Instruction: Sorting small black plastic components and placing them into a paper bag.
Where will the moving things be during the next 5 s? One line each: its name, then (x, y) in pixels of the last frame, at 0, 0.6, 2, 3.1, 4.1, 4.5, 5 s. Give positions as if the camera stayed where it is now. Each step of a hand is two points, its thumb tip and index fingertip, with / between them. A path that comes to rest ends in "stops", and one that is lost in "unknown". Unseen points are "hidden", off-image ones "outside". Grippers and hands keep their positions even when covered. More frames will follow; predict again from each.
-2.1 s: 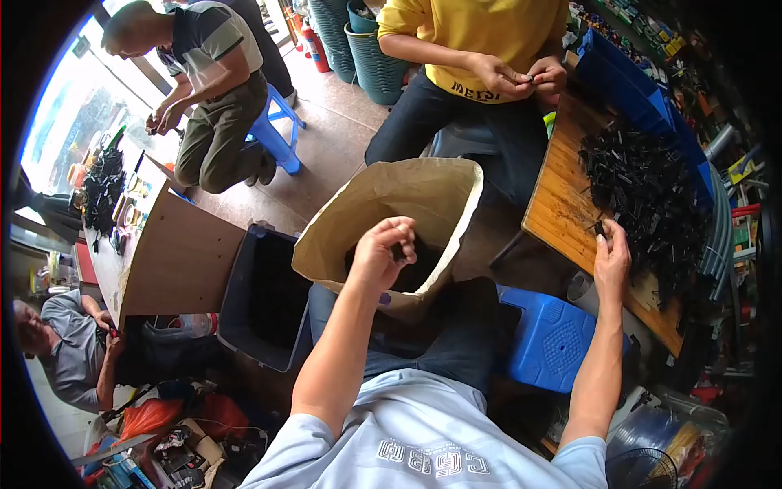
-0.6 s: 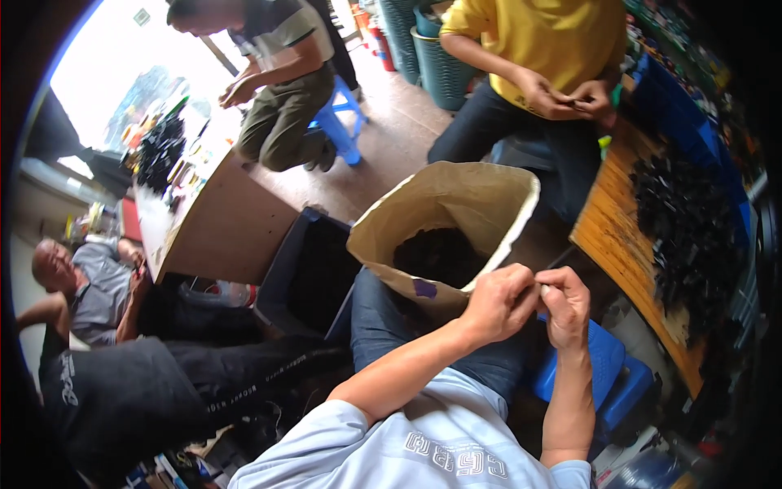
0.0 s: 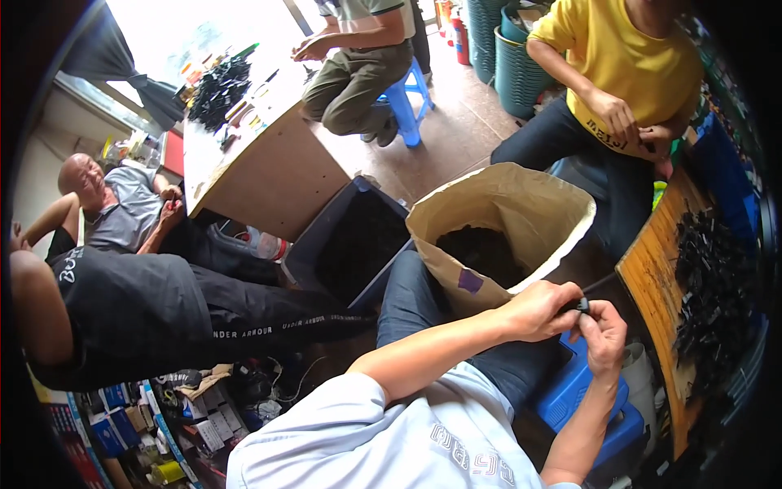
small black plastic component: (579, 304) (483, 230) hidden hidden hidden hidden hidden
small black plastic component: hidden (690, 336) (566, 299) hidden (570, 324) (505, 264) hidden
left hand: (575, 317)/(577, 303) (480, 217)/(487, 211) (558, 312)/(565, 277) (563, 297)/(552, 298) (570, 331)/(575, 320) (520, 245)/(522, 243) (522, 238)/(526, 239)
right hand: (584, 314)/(581, 311) (686, 330)/(701, 329) (579, 289)/(584, 297) (575, 300)/(570, 289) (574, 334)/(572, 332) (686, 318)/(684, 328) (666, 330)/(661, 324)

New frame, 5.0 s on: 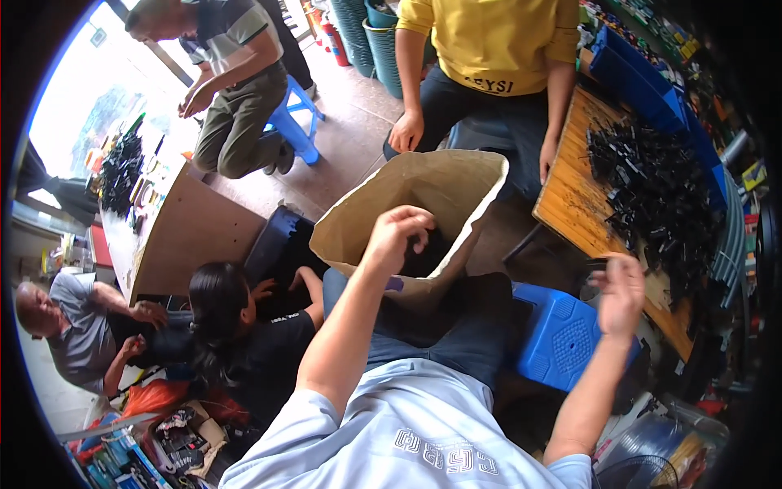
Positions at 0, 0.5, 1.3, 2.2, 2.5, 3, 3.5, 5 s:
small black plastic component: (598, 264) (502, 261) (500, 265) (438, 210) (413, 224) hidden hidden hidden
small black plastic component: hidden hidden hidden (645, 259) (637, 262) (596, 263) (522, 264) (516, 278)
left hand: (427, 221)/(433, 220) (501, 267)/(502, 258) (496, 271)/(498, 262) (441, 212)/(444, 201) (411, 209)/(413, 203) (553, 287)/(550, 253) (522, 279)/(515, 262) (514, 295)/(510, 283)
right hand: (617, 259)/(610, 254) (515, 265)/(510, 256) (502, 272)/(499, 272) (642, 261)/(648, 254) (637, 267)/(638, 266) (571, 284)/(571, 277) (539, 269)/(533, 255) (522, 281)/(521, 282)

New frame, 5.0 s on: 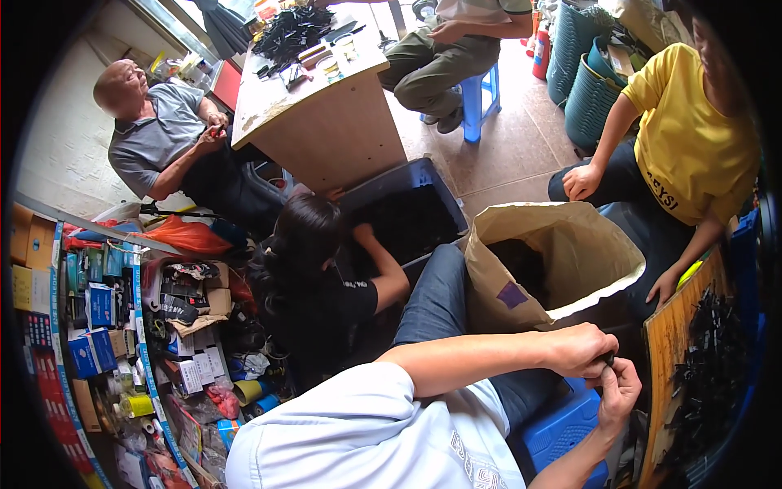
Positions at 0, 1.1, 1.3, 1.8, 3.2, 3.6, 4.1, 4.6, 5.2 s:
small black plastic component: (607, 359) (569, 302) hidden hidden hidden hidden hidden hidden hidden
small black plastic component: hidden (670, 384) (665, 393) (641, 370) (610, 347) (576, 255) hidden hidden hidden
small black plastic component: hidden hidden hidden hidden hidden (680, 377) (669, 380) (642, 361) (623, 345)
left hand: (600, 372)/(602, 361) (593, 289)/(595, 288) (616, 337)/(617, 340) (631, 378)/(642, 359) (605, 358)/(615, 342) (572, 265)/(579, 255) (619, 322)/(614, 324) (633, 366)/(642, 349) (619, 349)/(617, 343)
right hand: (608, 365)/(605, 365) (665, 390)/(661, 393) (662, 402)/(659, 404) (643, 376)/(646, 372) (608, 360)/(608, 354) (672, 379)/(678, 375) (667, 389)/(669, 384) (641, 372)/(647, 369) (626, 354)/(626, 349)

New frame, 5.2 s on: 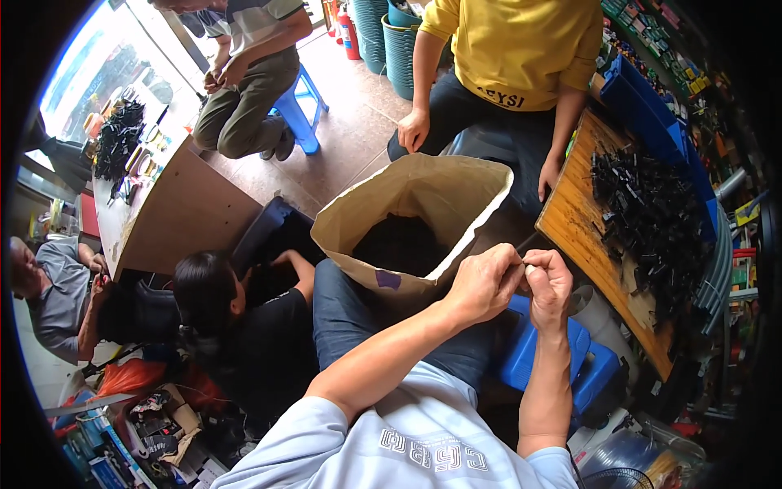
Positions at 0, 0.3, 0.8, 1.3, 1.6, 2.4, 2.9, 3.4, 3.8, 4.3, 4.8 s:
small black plastic component: (523, 262) (503, 243) (513, 277) (518, 277) (471, 255) hidden hidden hidden hidden hidden hidden
small black plastic component: hidden hidden hidden hidden hidden (533, 256) (525, 260) (514, 258) (505, 273) (505, 278) (409, 202)
left hand: (520, 268)/(513, 264) (497, 247)/(503, 241) (509, 289)/(513, 274) (517, 287)/(520, 275) (485, 235)/(481, 239) (533, 262)/(534, 251) (519, 268)/(515, 260) (510, 266)/(514, 256) (500, 286)/(506, 268) (503, 290)/(507, 278) (413, 207)/(416, 196)
right hand: (531, 267)/(530, 262) (509, 287)/(515, 275) (517, 283)/(517, 283) (534, 283)/(533, 280) (614, 253)/(617, 251) (546, 256)/(544, 251) (534, 260)/(530, 258) (524, 264)/(521, 262) (512, 280)/(508, 280) (510, 287)/(507, 286) (614, 256)/(616, 238)

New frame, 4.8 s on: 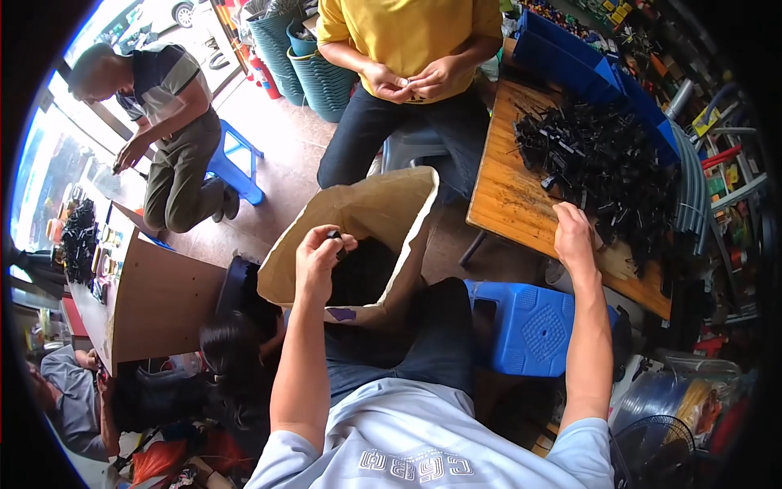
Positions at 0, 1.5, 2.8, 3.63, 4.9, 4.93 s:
small black plastic component: hidden (445, 272) (408, 276) hidden hidden hidden
small black plastic component: hidden hidden hidden (473, 270) (376, 243) (360, 238)
left hand: (339, 242)/(340, 230) (438, 271)/(437, 271) (418, 249)/(416, 256) (470, 285)/(467, 265) (396, 253)/(398, 236) (376, 248)/(379, 233)
right hand: (565, 219)/(561, 201) (454, 275)/(448, 268) (551, 220)/(553, 217) (487, 260)/(481, 259) (522, 214)/(527, 203) (530, 202)/(536, 191)

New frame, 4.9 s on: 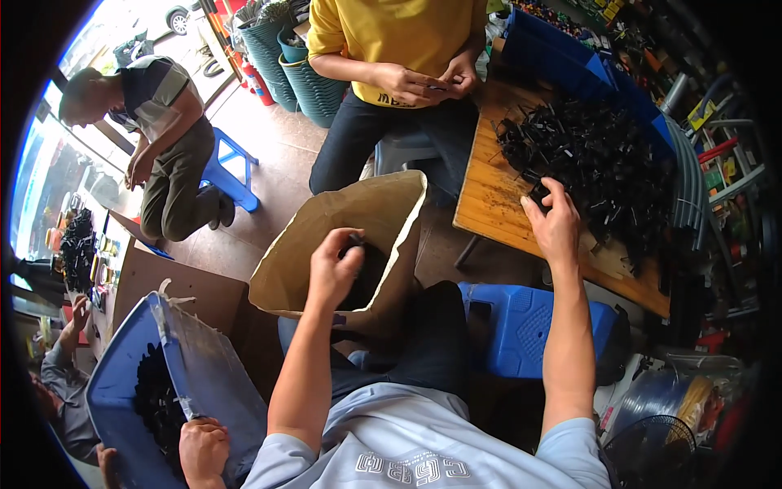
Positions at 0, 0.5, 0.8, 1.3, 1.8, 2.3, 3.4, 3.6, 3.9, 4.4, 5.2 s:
brown paper bag: (342, 254) (342, 254) (342, 254) (342, 254) (342, 254) (342, 254) (352, 282) (359, 278) (353, 287) stops
small black plastic component: (539, 193) (433, 253) (364, 290) (362, 302) (365, 300) (369, 306) hidden hidden hidden hidden hidden
left hand: (369, 252)/(372, 237) (413, 252)/(410, 258) (373, 301)/(362, 278) (374, 308)/(368, 294) (358, 292)/(365, 286) (376, 300)/(371, 292) (314, 309)/(296, 299) (300, 320)/(297, 314) (288, 338)/(287, 325) (307, 342)/(289, 341) (295, 342)/(291, 343)
right hand: (524, 204)/(530, 193) (514, 235)/(505, 228) (399, 291)/(390, 293) (374, 299)/(379, 303) (391, 310)/(389, 296) (386, 292)/(383, 290) (401, 325)/(404, 324) (404, 317)/(405, 316) (409, 287)/(405, 285) (400, 288)/(397, 287) (401, 295)/(403, 293)

